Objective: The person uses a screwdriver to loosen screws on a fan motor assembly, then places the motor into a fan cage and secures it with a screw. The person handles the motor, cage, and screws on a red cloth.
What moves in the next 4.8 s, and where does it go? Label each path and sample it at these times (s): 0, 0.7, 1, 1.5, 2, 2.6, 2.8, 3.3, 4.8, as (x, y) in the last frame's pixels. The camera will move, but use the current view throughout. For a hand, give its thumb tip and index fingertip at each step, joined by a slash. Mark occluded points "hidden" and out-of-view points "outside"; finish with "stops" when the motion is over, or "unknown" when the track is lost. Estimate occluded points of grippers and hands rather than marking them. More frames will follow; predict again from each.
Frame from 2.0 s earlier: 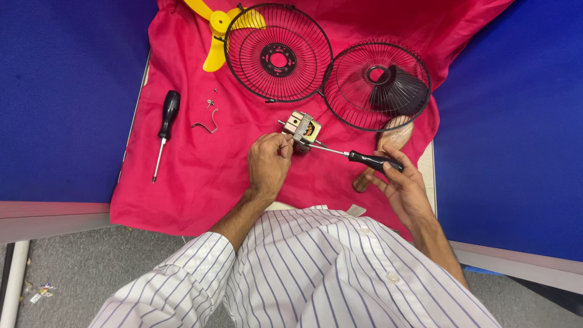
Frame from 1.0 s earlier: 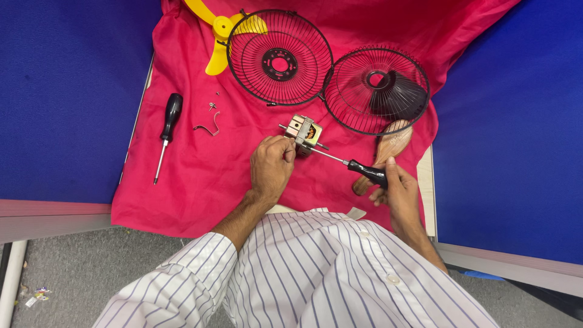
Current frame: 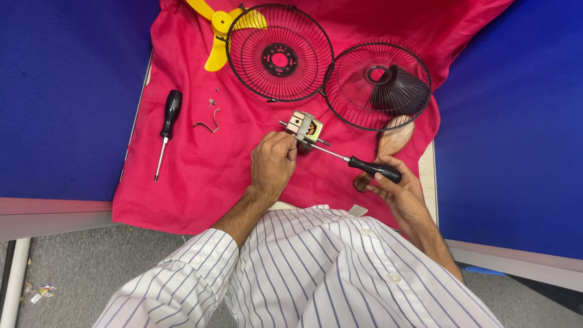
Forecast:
left hand: (290, 147)/(288, 151) (290, 149)/(288, 151) (290, 149)/(289, 152) (294, 151)/(295, 150) (291, 153)/(294, 152) (295, 155)/(297, 153) (297, 153)/(299, 151) (298, 155)/(299, 152) (302, 156)/(302, 153)
right hand: (385, 177)/(384, 165) (390, 171)/(381, 165) (392, 159)/(379, 165) (382, 166)/(376, 165) (387, 177)/(387, 164) (390, 162)/(388, 162) (384, 169)/(380, 164) (390, 176)/(389, 164) (388, 174)/(383, 167)

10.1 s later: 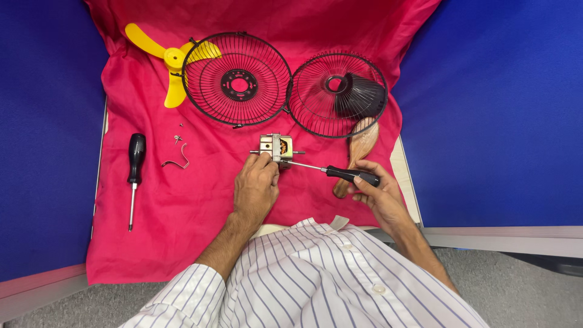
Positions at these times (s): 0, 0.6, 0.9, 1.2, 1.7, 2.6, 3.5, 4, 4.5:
right hand: (360, 179)/(358, 167) (360, 172)/(347, 179) (362, 176)/(357, 166) (361, 179)/(358, 168) (359, 175)/(352, 171) (360, 169)/(348, 173) (360, 170)/(349, 171) (355, 177)/(351, 172) (358, 181)/(356, 168)

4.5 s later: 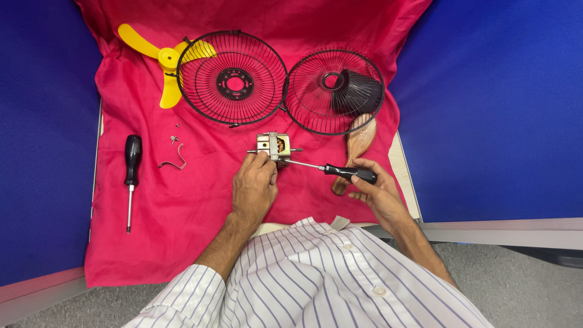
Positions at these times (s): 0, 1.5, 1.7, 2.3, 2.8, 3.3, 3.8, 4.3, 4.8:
right hand: (357, 178)/(355, 165) (363, 163)/(357, 160) (359, 174)/(355, 163) (359, 168)/(355, 163) (359, 164)/(349, 163) (356, 179)/(355, 165) (358, 174)/(357, 162) (361, 169)/(357, 164) (361, 170)/(355, 169)

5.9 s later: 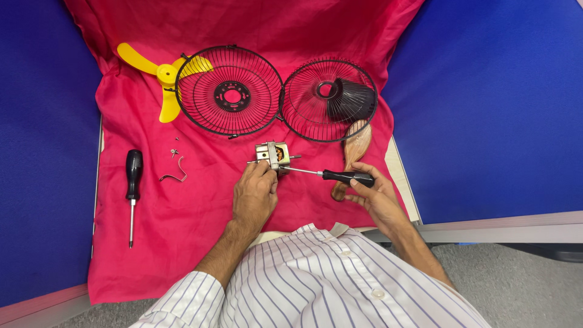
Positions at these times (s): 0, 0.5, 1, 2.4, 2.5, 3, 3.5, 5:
left hand: (271, 185)/(272, 182) (274, 185)/(274, 182) (274, 185)/(273, 181) (274, 177)/(270, 180) (274, 177)/(271, 180) (272, 179)/(268, 182) (265, 176)/(256, 183) (258, 173)/(255, 174)
right hand: (355, 180)/(353, 166) (353, 180)/(345, 190) (360, 176)/(364, 163) (356, 172)/(350, 174) (359, 176)/(354, 168) (358, 169)/(356, 159) (352, 164)/(353, 157) (352, 172)/(347, 165)

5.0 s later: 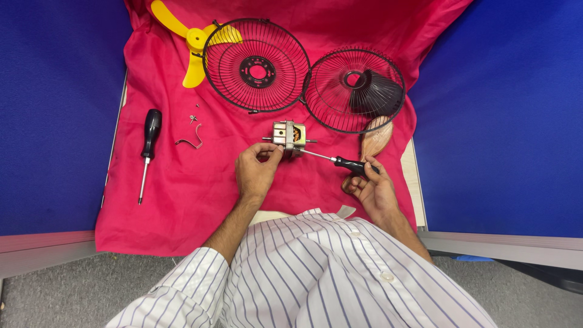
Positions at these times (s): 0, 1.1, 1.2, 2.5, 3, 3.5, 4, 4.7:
right hand: (370, 164)/(365, 157) (371, 166)/(369, 164) (370, 166)/(368, 164) (370, 151)/(364, 150) (370, 151)/(365, 144) (372, 157)/(366, 145) (367, 155)/(364, 151) (368, 155)/(360, 151)

